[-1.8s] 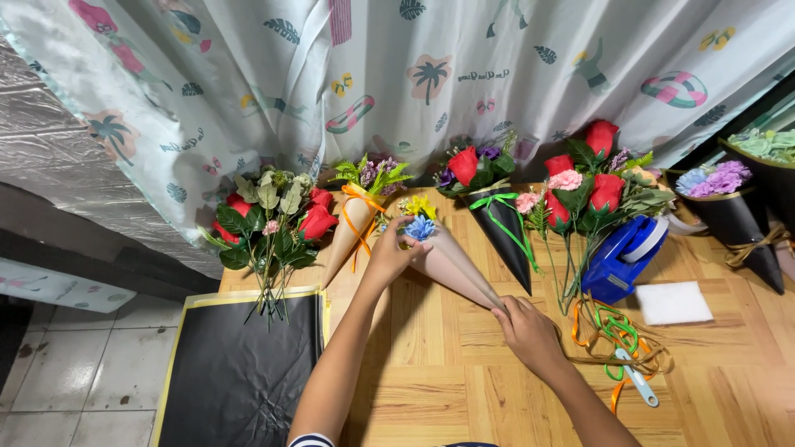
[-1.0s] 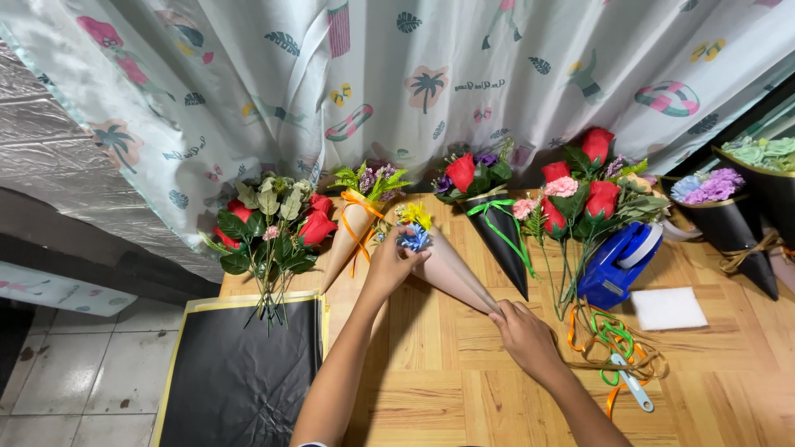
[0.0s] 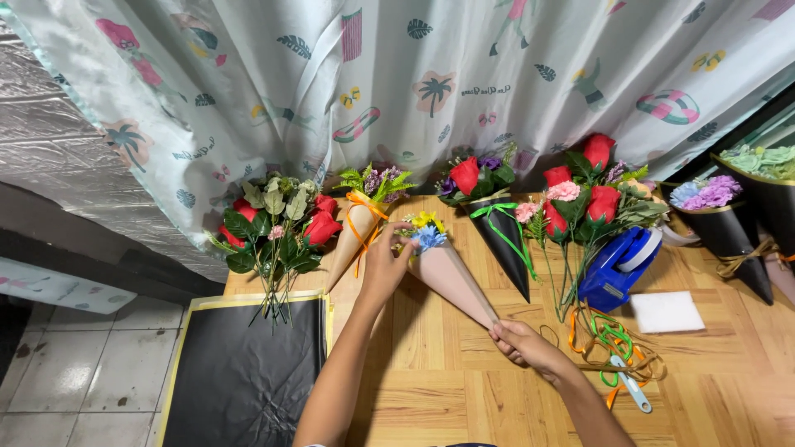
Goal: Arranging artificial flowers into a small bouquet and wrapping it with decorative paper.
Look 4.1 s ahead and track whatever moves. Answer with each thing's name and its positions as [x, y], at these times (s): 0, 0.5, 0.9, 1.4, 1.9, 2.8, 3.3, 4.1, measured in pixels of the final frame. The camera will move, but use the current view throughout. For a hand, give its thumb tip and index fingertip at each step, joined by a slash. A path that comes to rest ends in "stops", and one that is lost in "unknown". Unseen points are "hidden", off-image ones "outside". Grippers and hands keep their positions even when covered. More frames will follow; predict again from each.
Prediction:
left hand: [414, 245]/[410, 226] [374, 254]/[395, 288] [360, 235]/[407, 231] [374, 234]/[401, 235] [374, 232]/[394, 229] [433, 245]/[434, 239] [415, 241]/[422, 224] [442, 252]/[435, 238]
right hand: [496, 326]/[497, 339] [487, 330]/[487, 342] [482, 333]/[478, 346] [491, 326]/[479, 350] [498, 319]/[494, 342] stops

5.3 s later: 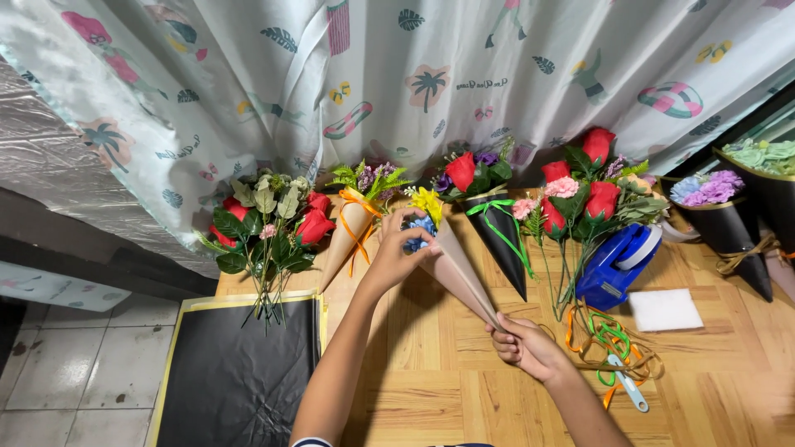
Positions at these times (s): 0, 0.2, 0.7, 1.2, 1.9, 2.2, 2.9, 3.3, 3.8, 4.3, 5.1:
flower bouquet in pale pink paper cone: [447, 258] [453, 254] [445, 260] [443, 270] [439, 272] [438, 272] [446, 256] [414, 273] [420, 284] stops
left hand: [437, 251]/[431, 250] [437, 263]/[430, 258] [428, 272]/[421, 266] [425, 271]/[416, 272] [422, 262]/[413, 264] [408, 242]/[413, 262] [361, 231]/[363, 222] [336, 214]/[399, 210] [359, 221]/[388, 218] [418, 243]/[427, 229] [481, 316]/[489, 298]
right hand: [501, 316]/[492, 328] [508, 314]/[491, 318] [520, 304]/[512, 311] [508, 308]/[497, 305] [497, 320]/[487, 323] [496, 321]/[487, 322] [504, 315]/[499, 314] [514, 315]/[510, 301] [506, 325]/[503, 305] stops

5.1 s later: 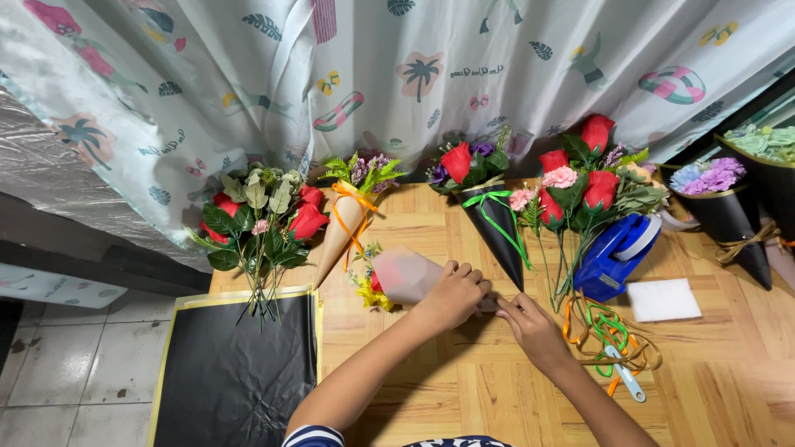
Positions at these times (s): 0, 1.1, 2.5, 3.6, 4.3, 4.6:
small piece of clear tape: hidden hidden hidden [603, 289] [529, 286] [473, 292]
left hand: [476, 307]/[483, 288] [456, 276]/[454, 270] [484, 333]/[475, 298] [482, 330]/[474, 297] [480, 327]/[470, 289] [478, 325]/[468, 291]
right hand: [502, 314]/[498, 297] [503, 308]/[501, 310] [628, 275]/[624, 275] [607, 295]/[608, 294] [538, 289]/[530, 284] [487, 292]/[484, 293]

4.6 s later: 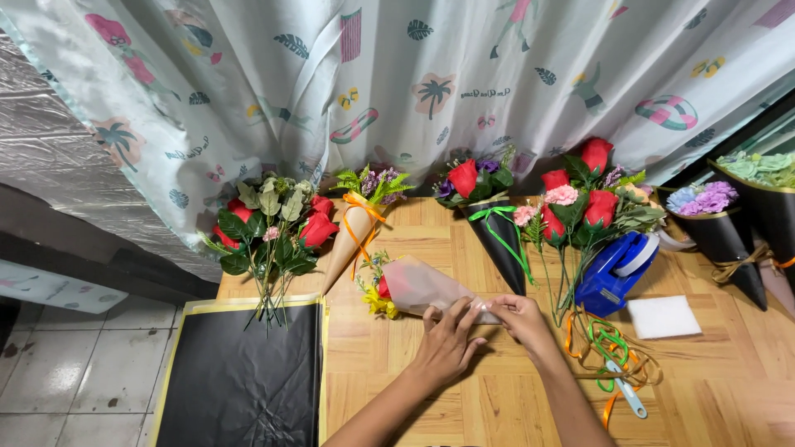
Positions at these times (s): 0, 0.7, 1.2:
right hand: [493, 306]/[490, 307] [482, 312]/[484, 311] [480, 316]/[482, 309]

